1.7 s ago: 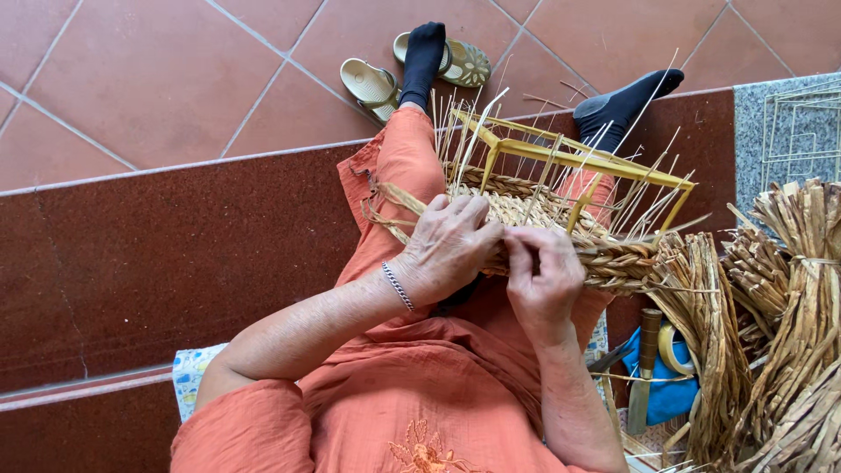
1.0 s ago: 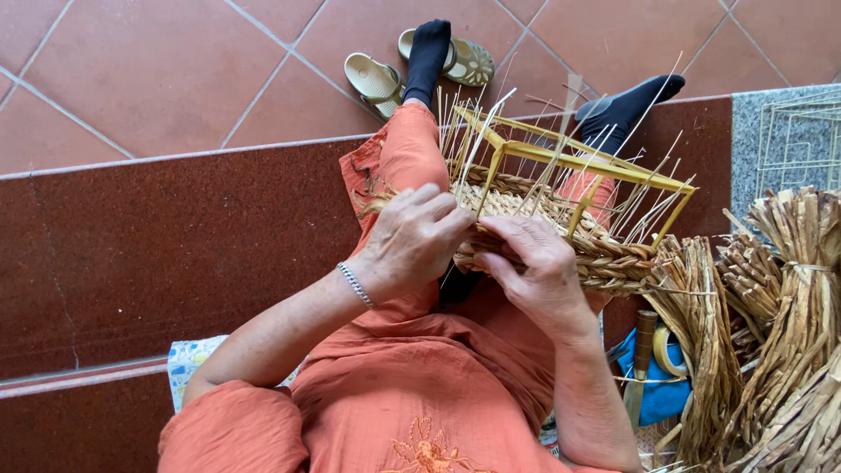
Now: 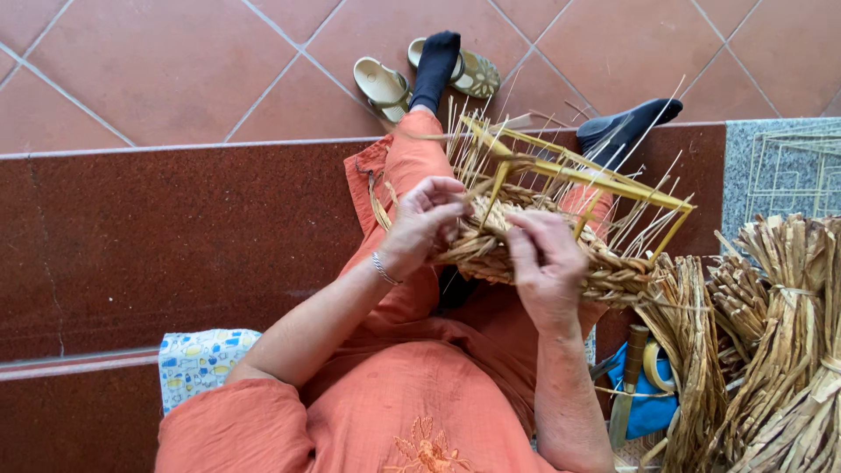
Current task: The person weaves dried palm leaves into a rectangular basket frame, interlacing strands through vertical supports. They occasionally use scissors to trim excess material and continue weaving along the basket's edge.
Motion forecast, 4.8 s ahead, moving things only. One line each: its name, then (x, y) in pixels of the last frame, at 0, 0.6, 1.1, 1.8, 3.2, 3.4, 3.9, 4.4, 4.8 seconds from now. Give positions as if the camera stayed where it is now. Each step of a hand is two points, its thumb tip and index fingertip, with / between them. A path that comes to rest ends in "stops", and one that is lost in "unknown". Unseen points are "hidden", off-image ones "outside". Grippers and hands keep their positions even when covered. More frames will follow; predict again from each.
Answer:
rectangular woven basket with yellow frame: (562, 226) (551, 219) (544, 229) (547, 229) (547, 226) (556, 225) (558, 226) (551, 218) (549, 219)
dried palm leaf strand: hidden hidden hidden (712, 328) (302, 237) (348, 256) (434, 205) (421, 191) (424, 208)
left hand: (460, 209)/(464, 191) (387, 159)/(395, 179) (309, 144)/(343, 153) (367, 192)/(374, 189) (292, 161)/(301, 155) (365, 183)/(372, 173) (463, 211)/(459, 202) (466, 228)/(468, 220) (449, 266)/(440, 241)
right hand: (512, 232)/(512, 222) (684, 298)/(688, 289) (660, 334)/(665, 333) (706, 329)/(708, 334) (643, 273)/(639, 262) (653, 276)/(641, 271) (515, 253)/(521, 246) (489, 226)/(492, 204) (484, 233)/(499, 207)

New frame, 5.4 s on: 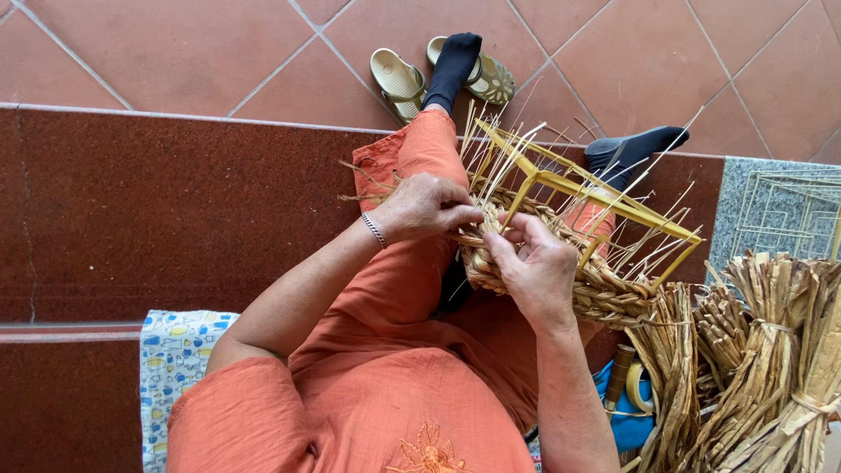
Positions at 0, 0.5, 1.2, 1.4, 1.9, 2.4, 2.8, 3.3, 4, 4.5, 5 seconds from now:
rectangular woven basket with yellow frame: (578, 234) (576, 197) (517, 206) (509, 206) (508, 208) (496, 203) stops
left hand: (478, 214)/(470, 204) (429, 214)/(424, 188) (424, 218)/(411, 165) (424, 211)/(417, 192) (539, 278)/(562, 258) (577, 256)/(590, 231) (546, 266)/(555, 285) (519, 253)/(532, 249) (525, 264)/(527, 259) (553, 267)/(573, 263) (555, 233)/(553, 251)
right hand: (491, 235)/(502, 215) (641, 238)/(648, 219) (602, 275)/(628, 254) (596, 275)/(609, 256) (585, 269)/(589, 262) (580, 275)/(576, 267) (575, 269)/(583, 259) (583, 264)/(587, 267) (579, 270)/(582, 250) (573, 268)/(575, 256) (572, 267)/(575, 254)

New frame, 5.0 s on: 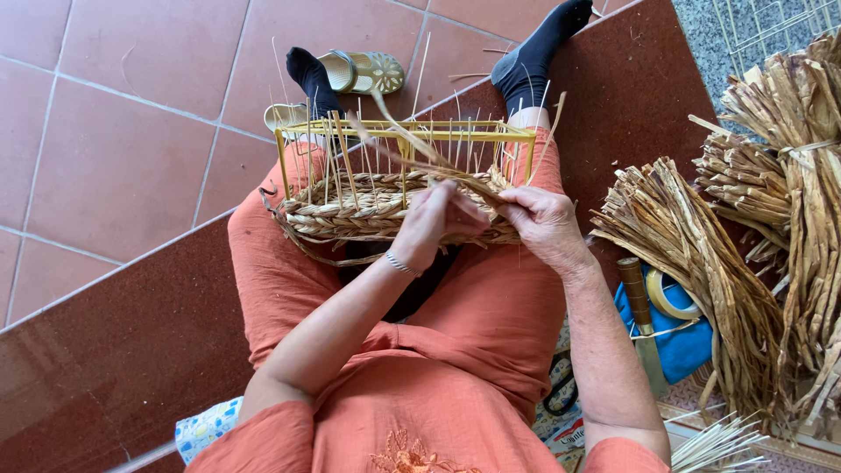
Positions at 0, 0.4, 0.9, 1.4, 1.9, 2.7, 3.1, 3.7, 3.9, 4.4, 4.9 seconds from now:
left hand: (462, 185)/(477, 200) (455, 223)/(456, 189) (404, 227)/(398, 210) (441, 232)/(445, 217) (452, 250)/(442, 233) (454, 234)/(467, 215) (455, 196)/(465, 187) (423, 216)/(428, 189) (422, 222)/(424, 205) (336, 206)/(341, 206) (451, 256)/(438, 221)
right hand: (500, 207)/(496, 193) (489, 214)/(489, 205) (488, 195)/(499, 175) (486, 225)/(474, 199) (479, 218)/(474, 204) (482, 204)/(478, 196) (482, 206)/(477, 194) (466, 216)/(468, 209) (466, 200)/(468, 194) (474, 191)/(478, 185) (463, 194)/(448, 188)

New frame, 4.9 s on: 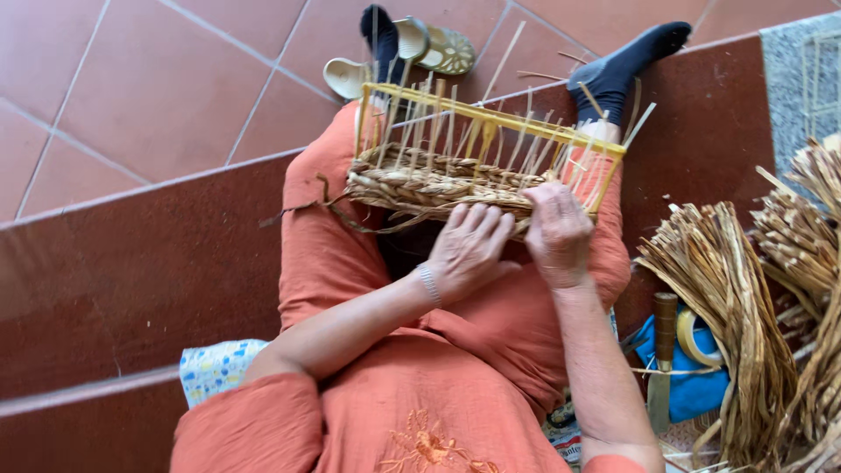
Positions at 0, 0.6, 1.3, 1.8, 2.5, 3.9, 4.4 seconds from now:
left hand: (508, 257)/(506, 220) (458, 187)/(450, 190) (506, 220)/(512, 208) (512, 188)/(511, 184) (461, 205)/(467, 190) (498, 187)/(504, 153) (459, 209)/(481, 209)
right hand: (538, 200)/(528, 190) (529, 213)/(528, 204) (539, 202)/(535, 195) (533, 200)/(530, 189) (514, 203)/(521, 198) (519, 203)/(514, 196) (501, 199)/(505, 185)

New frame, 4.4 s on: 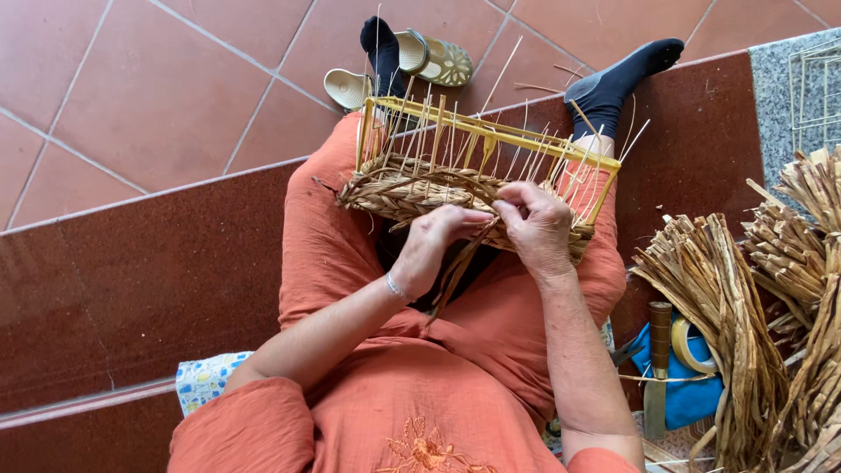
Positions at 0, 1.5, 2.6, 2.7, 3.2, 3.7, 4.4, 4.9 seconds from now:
rectangular woven basket with yellow frame: (480, 180) (528, 182) (527, 160) stops
large black scissors: hidden (629, 391) (468, 338) (424, 311) (381, 261) (374, 277) (360, 289) (454, 309)
long dried palm leaf strand: hidden (659, 376) hidden hidden (516, 281) (532, 304) (494, 275) (519, 304)
short curled brown leaf piece: hidden (340, 190) (394, 183) (390, 184) (382, 203) (257, 202) stops
left hand: (459, 214)/(480, 214) (358, 197)/(353, 199) (360, 182)/(364, 179) (358, 185)/(360, 189) (353, 204)/(355, 211) (317, 185)/(307, 154) (331, 168)/(332, 175) (467, 235)/(469, 262)
right hand: (499, 204)/(503, 190) (583, 405)/(602, 407) (551, 335)/(499, 310) (545, 319)/(485, 300) (473, 266)/(443, 259) (496, 299)/(468, 268) (478, 304)/(452, 277) (504, 368)/(468, 299)

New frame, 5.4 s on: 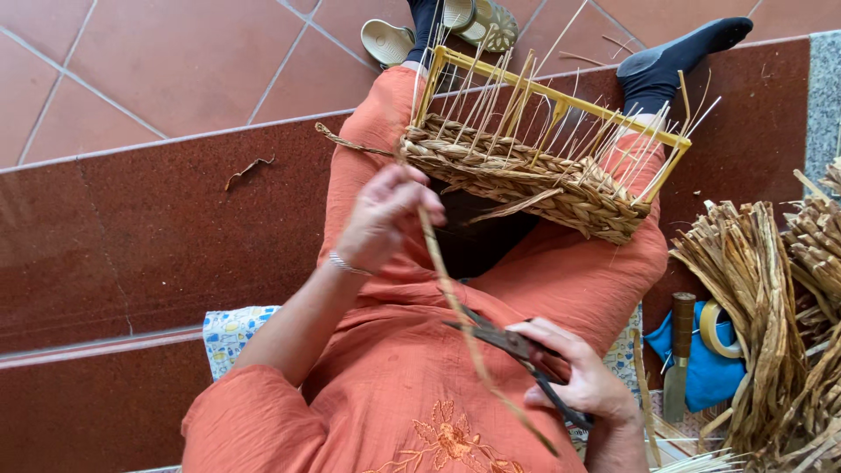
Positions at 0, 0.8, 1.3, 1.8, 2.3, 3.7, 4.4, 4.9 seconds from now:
rectangular woven basket with yellow frame: (539, 147) (539, 147) (539, 147) (539, 147) (539, 147) (518, 145) (527, 149) (525, 154)
large black scissors: (515, 349) (621, 379) (640, 377) (640, 377) (640, 377) hidden hidden hidden
long dried palm leaf strand: (453, 302) (437, 216) (477, 204) (458, 234) (463, 227) (423, 180) stops
long dried palm leaf strand: hidden hidden (652, 260) (655, 249) (536, 250) (402, 185) stops
left hand: (414, 185)/(420, 179) (478, 176)/(482, 167) (509, 206)/(523, 199) (526, 224)/(536, 223) (535, 226)/(548, 225) (528, 194)/(528, 183) (483, 209)/(485, 199) (510, 186)/(523, 168)
right hand: (525, 405)/(513, 331) (589, 389)/(617, 380) (652, 321)/(651, 321) (662, 260)/(668, 262) (540, 246)/(545, 242) (540, 197)/(545, 195) (538, 193)/(535, 170) (535, 168)/(548, 158)

